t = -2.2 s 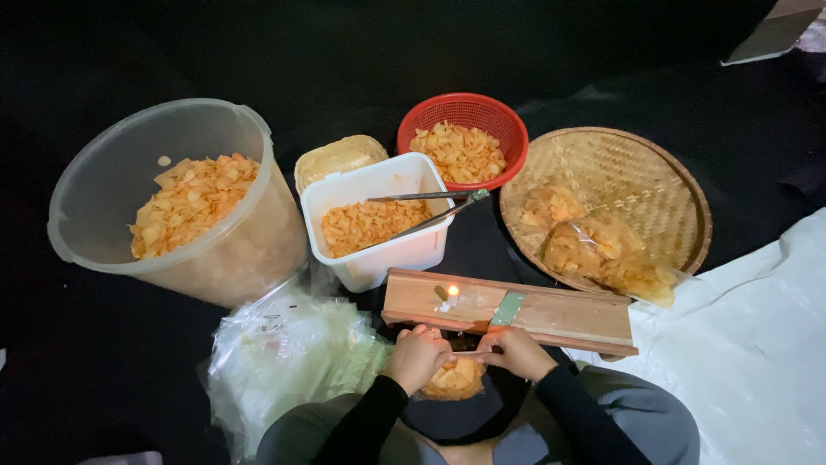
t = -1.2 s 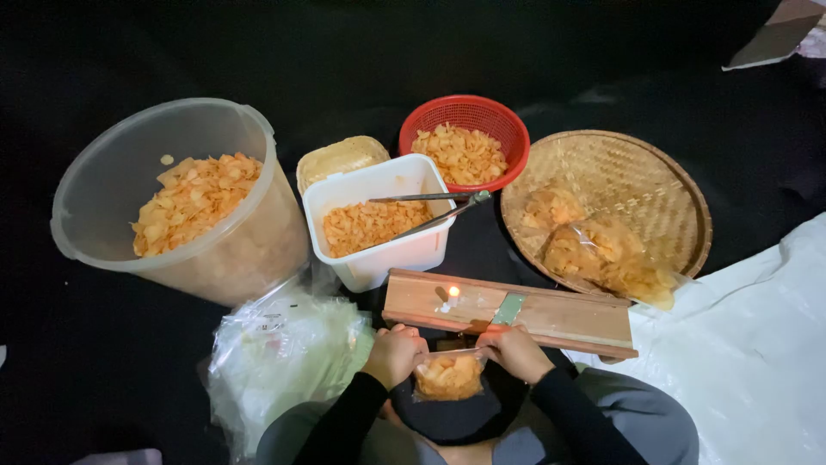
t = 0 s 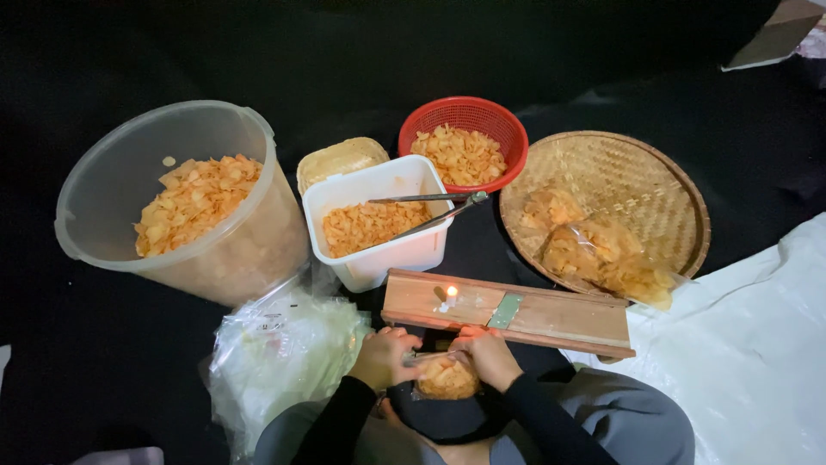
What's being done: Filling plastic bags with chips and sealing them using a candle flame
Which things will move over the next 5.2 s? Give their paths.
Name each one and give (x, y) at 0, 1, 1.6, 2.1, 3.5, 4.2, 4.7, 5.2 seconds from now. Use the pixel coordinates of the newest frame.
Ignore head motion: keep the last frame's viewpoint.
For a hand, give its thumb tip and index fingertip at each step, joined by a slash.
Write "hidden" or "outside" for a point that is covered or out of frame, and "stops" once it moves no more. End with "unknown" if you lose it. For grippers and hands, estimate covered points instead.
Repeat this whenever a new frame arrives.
left hand: (425, 374)/(417, 352) (441, 353)/(436, 357) (434, 364)/(438, 369) (437, 366)/(434, 362) (421, 361)/(405, 346) (420, 355)/(411, 354) (418, 354)/(405, 350) (444, 359)/(438, 355)
right hand: (451, 357)/(453, 359) (456, 355)/(461, 360) (459, 368)/(467, 366) (470, 364)/(474, 361) (472, 353)/(471, 352) (464, 359)/(466, 351) (447, 358)/(453, 354) (449, 360)/(459, 357)

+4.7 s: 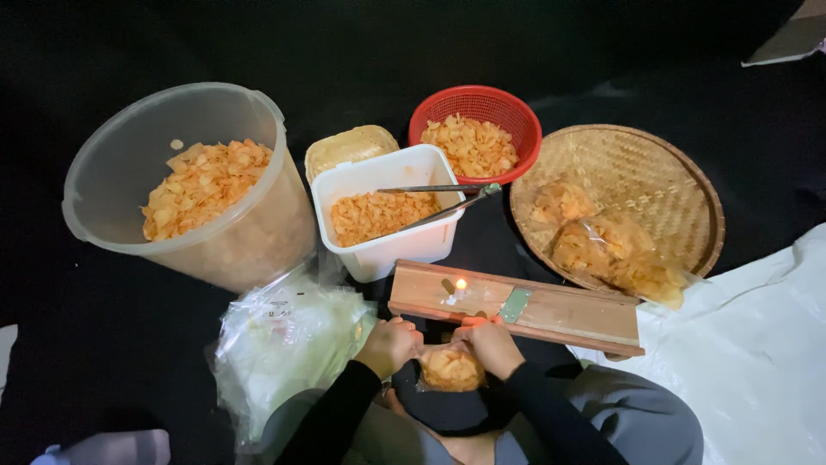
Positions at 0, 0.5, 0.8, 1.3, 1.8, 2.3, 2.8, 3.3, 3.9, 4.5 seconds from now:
left hand: (424, 344)/(412, 339) (450, 350)/(444, 346) (448, 348)/(442, 345) (439, 344)/(436, 342) (452, 353)/(445, 346) (449, 342)/(448, 339) (422, 342)/(422, 327) (442, 340)/(436, 339) (440, 340)/(429, 337) (442, 347)/(425, 332)
right hand: (453, 349)/(460, 345) (457, 351)/(466, 348) (484, 351)/(491, 346) (494, 352)/(486, 337) (490, 344)/(487, 342) (486, 342)/(482, 328) (492, 333)/(484, 338) (496, 333)/(483, 325) (487, 346)/(483, 332) (485, 336)/(478, 330)

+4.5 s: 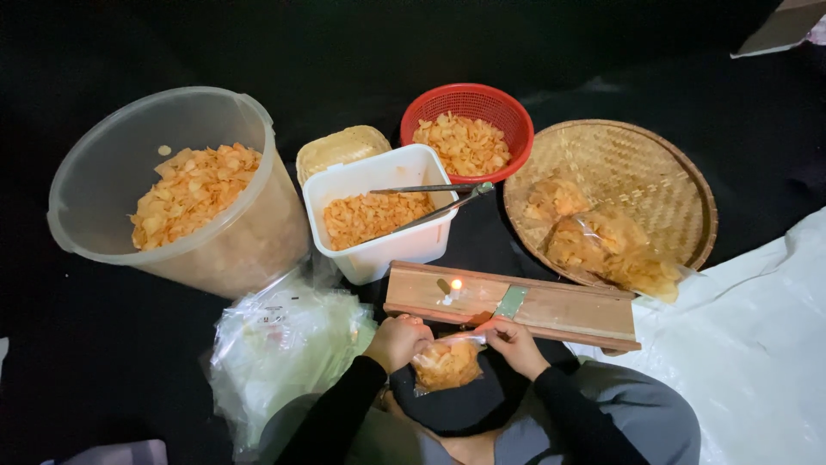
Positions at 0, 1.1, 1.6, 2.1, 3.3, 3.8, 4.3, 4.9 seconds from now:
left hand: (438, 350)/(421, 335) (449, 339)/(445, 340) (449, 339)/(448, 339) (432, 342)/(429, 343) (410, 337)/(398, 332) (449, 332)/(442, 319) (442, 332)/(438, 331) (446, 330)/(441, 329)
right hand: (481, 338)/(474, 332) (480, 328)/(474, 329) (469, 336)/(469, 331) (476, 331)/(472, 334) (474, 321)/(470, 321) stops

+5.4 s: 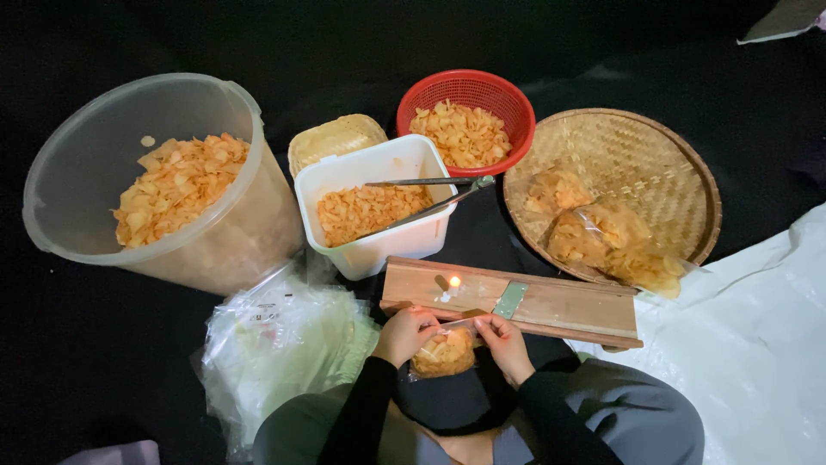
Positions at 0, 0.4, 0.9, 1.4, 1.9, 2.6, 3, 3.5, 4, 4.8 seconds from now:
small clear plastic bag of chips: (441, 351) (442, 351) (444, 351) (443, 351) (445, 350) (443, 352) (442, 353) (441, 352) (441, 341) (439, 333)
left hand: (440, 330)/(437, 328) (442, 331)/(439, 330) (454, 332)/(449, 325) (445, 331)/(441, 329) (457, 329)/(453, 323) (447, 331)/(442, 332) (429, 332)/(423, 331) (426, 332)/(426, 331) (420, 322)/(420, 322) (416, 311)/(415, 312)
right hand: (473, 320)/(469, 319) (472, 320)/(468, 309) (465, 320)/(464, 322) (471, 320)/(469, 321) (468, 318)/(466, 322) (464, 319)/(462, 320) (463, 321)/(462, 318) (467, 319)/(465, 318) (467, 303)/(482, 298) (458, 291)/(477, 285)

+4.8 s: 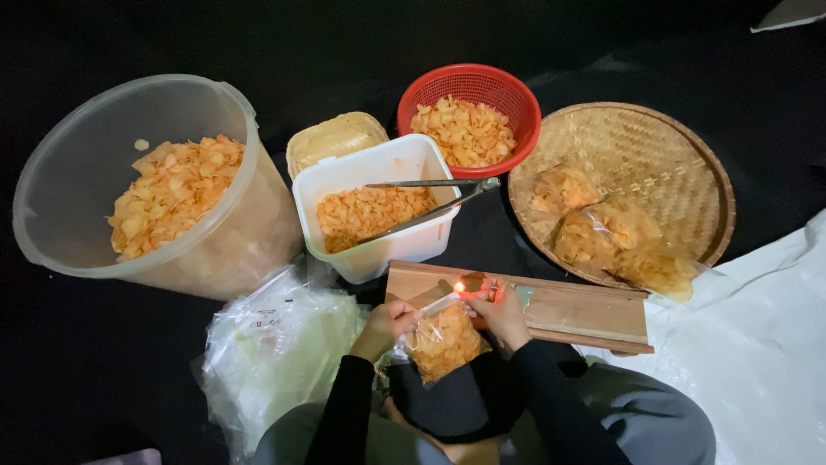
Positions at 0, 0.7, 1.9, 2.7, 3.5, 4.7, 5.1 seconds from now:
small clear plastic bag of chips: (444, 340) (456, 337) (438, 342) (446, 365) stops
left hand: (420, 317)/(419, 318) (435, 303)/(436, 309) (418, 323)/(417, 326) (432, 354)/(428, 361) (433, 352)/(429, 360) (423, 354)/(420, 355) (424, 360)/(419, 352)
right hand: (463, 296)/(483, 289) (480, 287)/(500, 285) (464, 302)/(482, 300) (475, 339)/(471, 324) (489, 325)/(482, 325) (464, 337)/(463, 334) (469, 333)/(467, 335)

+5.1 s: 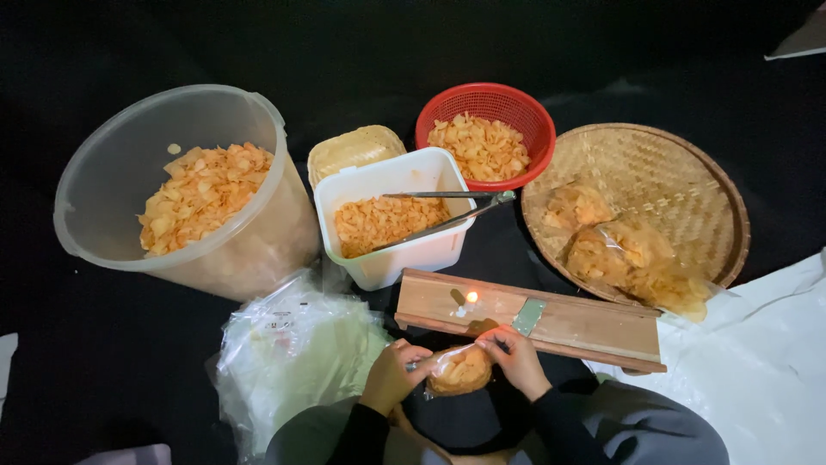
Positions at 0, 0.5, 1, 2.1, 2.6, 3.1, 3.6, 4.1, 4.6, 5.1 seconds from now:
left hand: (434, 366)/(429, 359) (424, 356)/(425, 361) (460, 357)/(453, 351) (429, 361)/(425, 359) (431, 376)/(426, 352) (427, 357)/(429, 350) (445, 362)/(445, 335) (466, 349)/(464, 351) (465, 349)/(456, 351) (462, 350)/(452, 348)

